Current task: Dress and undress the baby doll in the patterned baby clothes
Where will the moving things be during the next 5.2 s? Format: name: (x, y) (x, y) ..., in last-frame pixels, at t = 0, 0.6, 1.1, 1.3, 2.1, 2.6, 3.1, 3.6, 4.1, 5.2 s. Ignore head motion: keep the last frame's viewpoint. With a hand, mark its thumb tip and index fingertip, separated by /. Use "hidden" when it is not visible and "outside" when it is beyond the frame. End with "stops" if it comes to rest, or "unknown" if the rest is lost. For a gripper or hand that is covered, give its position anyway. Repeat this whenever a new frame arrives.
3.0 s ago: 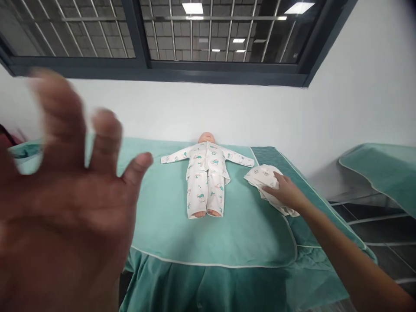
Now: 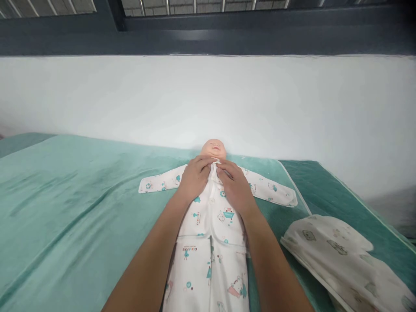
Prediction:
left hand: (208, 165)/(220, 162) (209, 170)/(221, 167) (207, 185)/(215, 178) (207, 187)/(215, 179) (203, 189)/(220, 182) (202, 190)/(216, 187) (203, 191)/(218, 191) (211, 203)/(214, 206) (212, 203)/(209, 208) (212, 202)/(218, 206)
right hand: (219, 171)/(213, 168) (221, 171)/(218, 160) (223, 188)/(217, 185) (223, 190)/(215, 187) (224, 189)/(220, 182) (222, 190)/(215, 180) (222, 191)/(220, 183) (216, 200)/(217, 202) (215, 206)/(216, 206) (215, 205)/(219, 201)

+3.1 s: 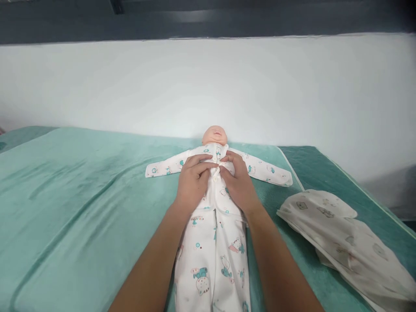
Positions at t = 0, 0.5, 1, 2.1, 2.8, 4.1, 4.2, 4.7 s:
white baby shirt with teal print: (215, 176) (215, 175) (215, 176) (215, 176) (214, 175) (207, 179) (203, 179) (181, 178)
left hand: (206, 169)/(219, 169) (213, 178)/(216, 181) (215, 178)/(212, 183) (214, 177)/(219, 181) (213, 178)/(207, 182) (206, 165)/(200, 172) (199, 163)/(192, 170) (163, 166)/(161, 162)
right hand: (223, 169)/(221, 163) (217, 176)/(219, 178) (217, 181)/(218, 181) (217, 180)/(220, 177) (265, 161)/(260, 163) (239, 169)/(231, 161) (239, 168)/(231, 161) (244, 171)/(240, 161)

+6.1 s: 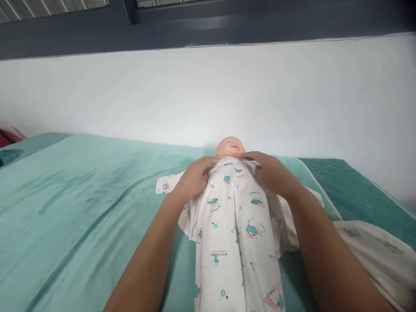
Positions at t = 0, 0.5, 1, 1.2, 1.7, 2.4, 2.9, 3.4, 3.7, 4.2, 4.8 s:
baby doll: (231, 192) (231, 192) (231, 192) (231, 192) (231, 195) (241, 196) (250, 201) (240, 199) (236, 195) (236, 195) (232, 188)
white baby shirt with teal print: (189, 208) (190, 207) (189, 207) (189, 210) (192, 208) (198, 205) (203, 205) (199, 206) (195, 204) (275, 208) (275, 211)
left hand: (203, 173)/(220, 162) (198, 180)/(208, 170) (193, 180)/(197, 173) (193, 183)/(195, 172) (188, 174)/(188, 174) (181, 176)/(185, 172) (180, 184)/(182, 170) (188, 181)/(189, 170) (186, 181)/(188, 168) (250, 179)/(257, 178) (272, 189)/(273, 183)
right hand: (258, 169)/(240, 158) (259, 174)/(246, 167) (270, 171)/(256, 165) (237, 164)/(226, 158) (196, 181)/(197, 179) (204, 176)/(204, 170) (211, 172)/(213, 167) (217, 169)/(211, 165) (269, 188)/(265, 174) (277, 184)/(272, 171) (285, 182)/(279, 171)

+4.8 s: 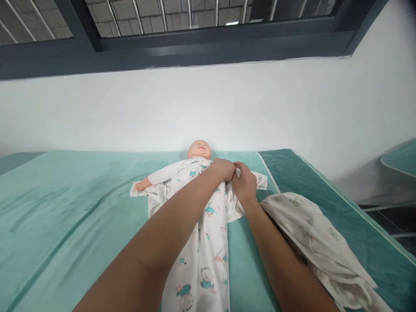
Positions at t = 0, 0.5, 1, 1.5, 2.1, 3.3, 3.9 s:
baby doll: (200, 185) (194, 184) (189, 183) (182, 184) (187, 188) stops
white baby shirt with teal print: (234, 198) (233, 197) (232, 196) (227, 194) (229, 197) (223, 205) (223, 205)
white baby pants with teal print: (202, 238) (202, 238) (202, 238) (202, 238) (202, 238) (184, 244) (189, 248)
left hand: (229, 180)/(231, 176) (223, 179)/(228, 176) (223, 173)/(229, 171) (212, 169)/(220, 167) (214, 172)/(218, 167) (179, 179)/(175, 182) (172, 186)/(170, 187)
right hand: (236, 173)/(233, 165) (241, 173)/(240, 167) (244, 174)/(241, 169) (248, 172)/(249, 167) (243, 175)/(239, 168) (182, 177)/(193, 184) (204, 197)/(220, 203)

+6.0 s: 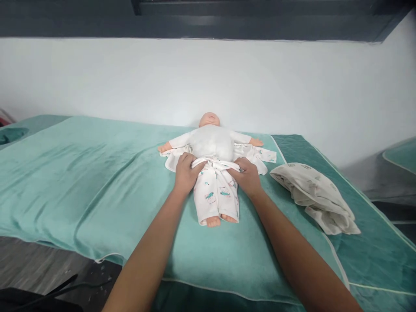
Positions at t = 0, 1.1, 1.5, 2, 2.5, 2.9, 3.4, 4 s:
white baby pants with teal print: (216, 188) (216, 198) (215, 201) (217, 207) (216, 243) (199, 265) hidden hidden
left hand: (204, 162)/(198, 166) (207, 182)/(197, 183) (208, 207)/(202, 204) (219, 226)/(206, 197) (190, 242)/(188, 238) (140, 284)/(139, 265) unknown
right hand: (227, 167)/(236, 174) (229, 190)/(240, 197) (225, 199)/(232, 197) (226, 220)/(231, 217) (242, 274)/(245, 254) outside/(276, 264) unknown

